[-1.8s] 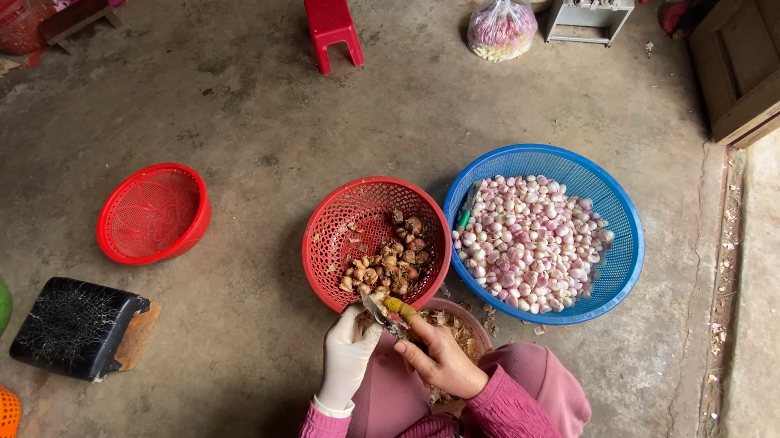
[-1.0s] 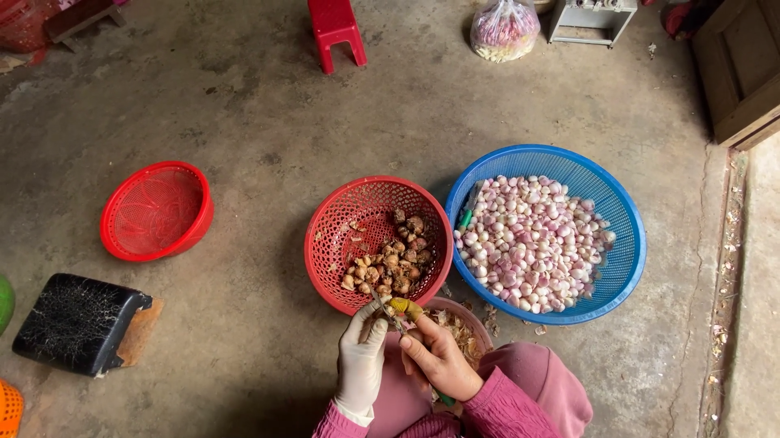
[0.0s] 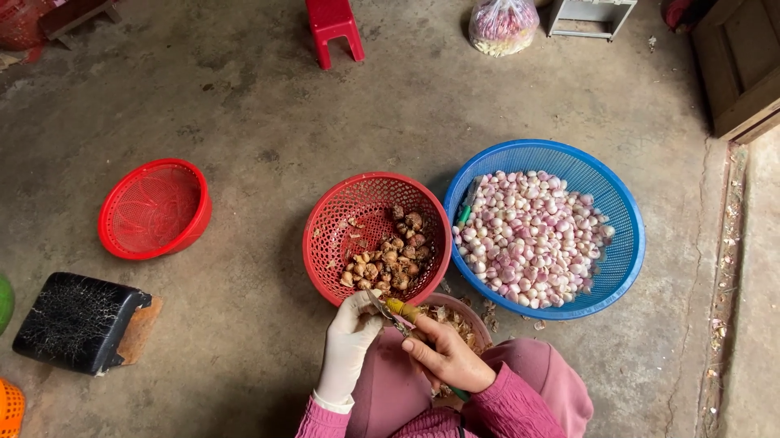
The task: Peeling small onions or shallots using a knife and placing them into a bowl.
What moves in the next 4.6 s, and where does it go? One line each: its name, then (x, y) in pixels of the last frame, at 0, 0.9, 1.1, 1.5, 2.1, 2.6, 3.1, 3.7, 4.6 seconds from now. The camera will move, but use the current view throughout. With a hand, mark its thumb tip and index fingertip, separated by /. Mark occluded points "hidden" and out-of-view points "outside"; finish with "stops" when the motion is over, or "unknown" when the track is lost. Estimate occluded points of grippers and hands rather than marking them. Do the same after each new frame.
green-handled knife: (414, 339) (421, 351) (423, 351) (438, 345) (409, 335) (423, 356) (429, 341) (438, 336) (423, 345)
small shallot: (370, 310) (385, 320) (388, 314) (383, 315) (374, 320) (381, 315) (388, 308) (364, 310) (357, 304)
left hand: (381, 322)/(380, 296) (390, 327)/(389, 313) (398, 328)/(385, 295) (382, 318)/(385, 301) (391, 329)/(387, 313) (381, 319)/(384, 305) (372, 316)/(372, 302) (352, 318)/(355, 296) (356, 312)/(351, 300)
right hand: (407, 344)/(394, 305) (409, 335)/(398, 301) (411, 327)/(402, 303) (426, 318)/(416, 289) (404, 343)/(397, 311) (414, 335)/(396, 312) (425, 327)/(405, 313) (435, 321)/(413, 303) (415, 334)/(398, 309)

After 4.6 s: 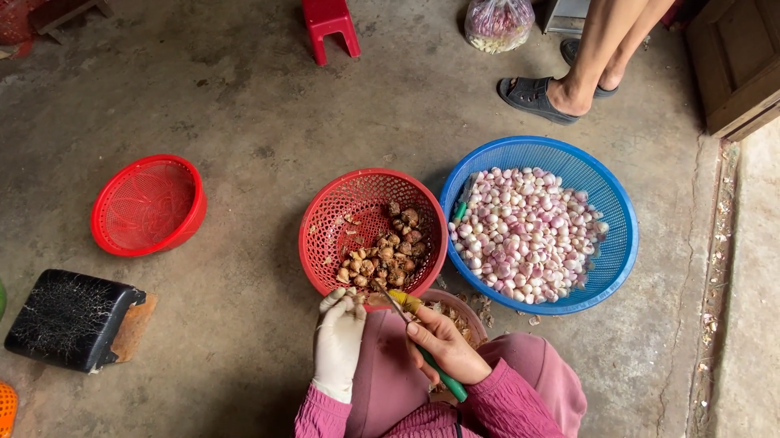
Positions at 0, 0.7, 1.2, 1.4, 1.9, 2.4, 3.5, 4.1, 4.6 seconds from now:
small shallot: (352, 299) (372, 309) (378, 318) (373, 315) (378, 308) (389, 306) (362, 316) (370, 322) (377, 311)
left hand: (351, 308)/(346, 295) (381, 314)/(373, 306) (380, 309)/(385, 307) (380, 309)/(386, 299) (385, 309)/(387, 303) (385, 313)/(391, 291) (381, 320)/(378, 304) (392, 321)/(388, 306) (387, 311)/(386, 303)
right hand: (410, 328)/(393, 303) (409, 332)/(390, 307) (404, 337)/(393, 305) (402, 341)/(391, 329) (406, 336)/(392, 309) (418, 320)/(407, 288) (402, 340)/(393, 302) (407, 329)/(406, 295) (410, 334)/(401, 299)

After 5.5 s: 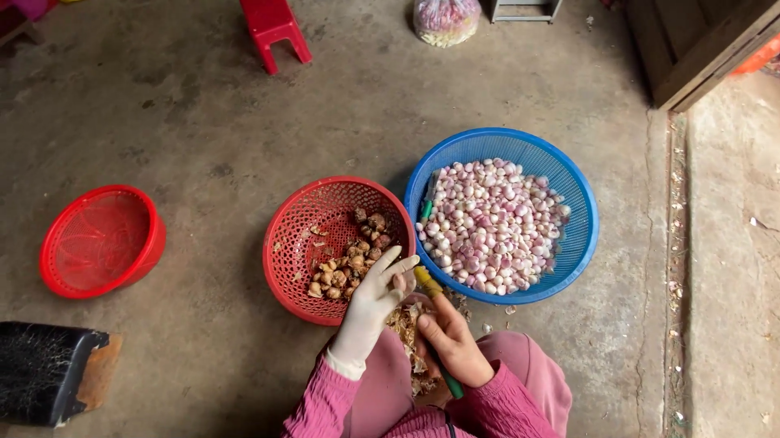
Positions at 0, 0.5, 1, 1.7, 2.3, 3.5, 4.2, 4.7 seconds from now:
green-handled knife: (433, 344) (410, 340) (410, 350) (402, 358) (402, 348) (403, 357) (411, 346) (427, 337)
small shallot: (396, 282) (366, 307) (362, 308) (358, 317) (357, 315) (358, 320) (366, 316) (412, 248)
left hand: (404, 293)/(406, 254) (376, 313)/(374, 290) (363, 317)/(364, 298) (369, 327)/(369, 307) (369, 324)/(364, 309) (363, 326)/(363, 313) (366, 323)/(363, 311) (379, 261)/(383, 231)
right hand: (423, 316)/(415, 282) (406, 325)/(386, 302) (401, 330)/(387, 291) (393, 345)/(377, 307) (399, 335)/(377, 311) (394, 345)/(373, 315) (405, 333)/(385, 312) (426, 329)/(409, 299)

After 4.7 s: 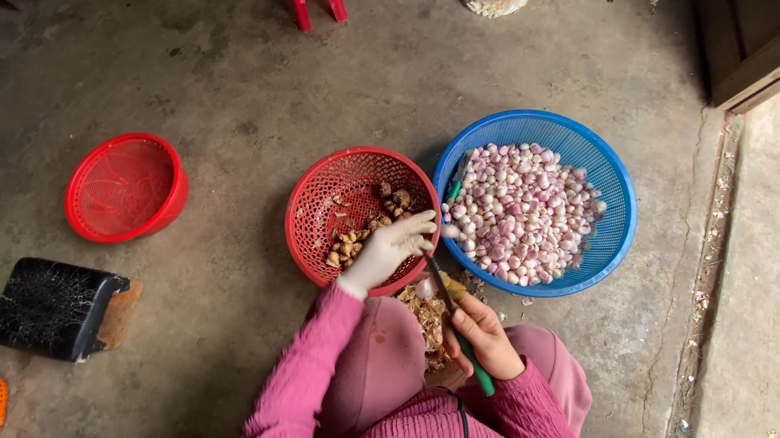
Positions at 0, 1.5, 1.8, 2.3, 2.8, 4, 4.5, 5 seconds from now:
green-handled knife: (457, 322) (421, 324) (428, 325) (423, 317) (417, 319) stops
small shallot: hidden (376, 282) (381, 282) (377, 285) (376, 293) (372, 297) (372, 302) (373, 295)
left hand: (415, 238)/(422, 208) (384, 295)/(377, 279) (383, 289)/(382, 269) (388, 291)/(388, 280) (386, 302)/(388, 276) (385, 301)/(381, 287) (390, 305)/(381, 291) (383, 297)/(387, 284)
right hand: (458, 314)/(442, 281) (410, 302)/(401, 270) (418, 304)/(406, 275) (414, 313)/(405, 278) (406, 321)/(399, 283) (408, 326)/(399, 291) (409, 322)/(397, 301) (411, 320)/(397, 309)

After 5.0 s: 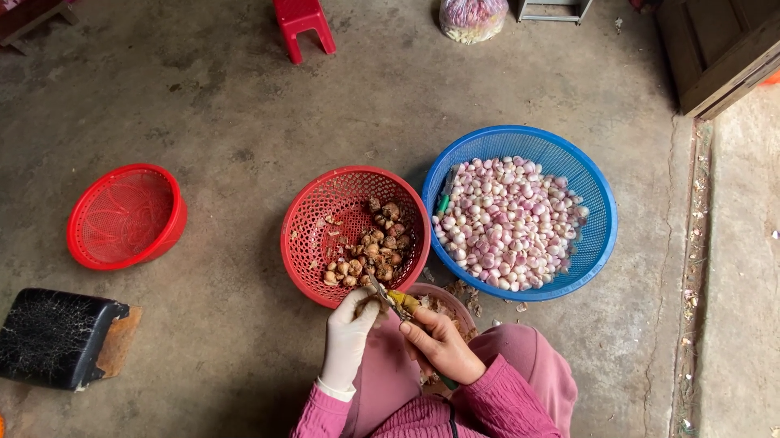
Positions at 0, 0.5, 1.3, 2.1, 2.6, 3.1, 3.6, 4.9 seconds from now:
green-handled knife: (409, 327) (425, 344) (415, 334) (420, 337) (419, 332) (432, 320) (450, 346) (418, 305)
small shallot: (368, 305) (377, 296) (374, 306) (369, 307) (370, 305) (377, 296) (449, 214) hidden
left hand: (378, 306)/(381, 294) (372, 304)/(374, 285) (376, 310)/(375, 296) (382, 308)/(378, 300) (384, 311)/(381, 293) (368, 299)/(368, 291) (451, 209)/(455, 199) (392, 292)/(384, 274)
right hand: (405, 327)/(392, 318) (414, 314)/(406, 277) (410, 325)/(390, 300) (411, 322)/(392, 306) (414, 323)/(394, 310) (431, 310)/(410, 292) (455, 349)/(428, 318) (417, 316)/(402, 273)

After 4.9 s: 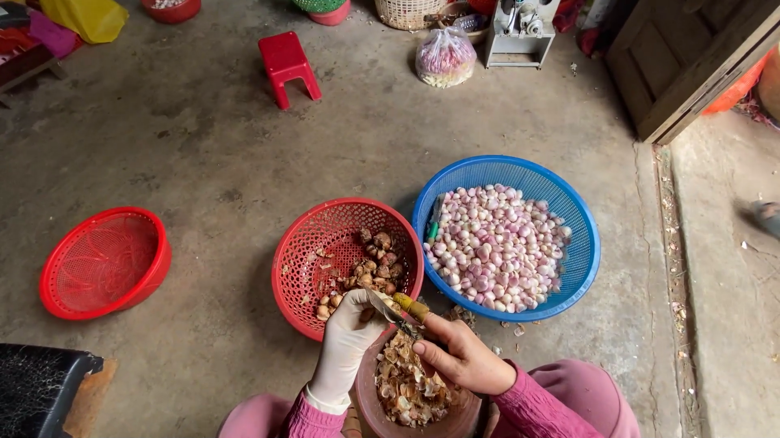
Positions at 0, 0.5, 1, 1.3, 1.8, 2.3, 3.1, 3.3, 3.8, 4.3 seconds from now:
green-handled knife: (417, 335) (416, 338) (414, 337) (415, 336) (430, 343) (434, 347) (418, 348) (417, 342) (431, 325) (427, 343)
small shallot: (373, 311) (374, 319) (376, 319) (386, 320) (385, 321) (382, 316) (378, 320) (378, 322) (383, 310) (384, 323)
right hand: (417, 345)/(399, 303) (415, 344)/(401, 302) (413, 346)/(400, 305) (409, 344)/(401, 308) (418, 336)/(401, 334) (422, 349)/(404, 305) (411, 357)/(395, 312) (410, 352)/(396, 312) (429, 333)/(413, 300) (414, 346)/(396, 311)

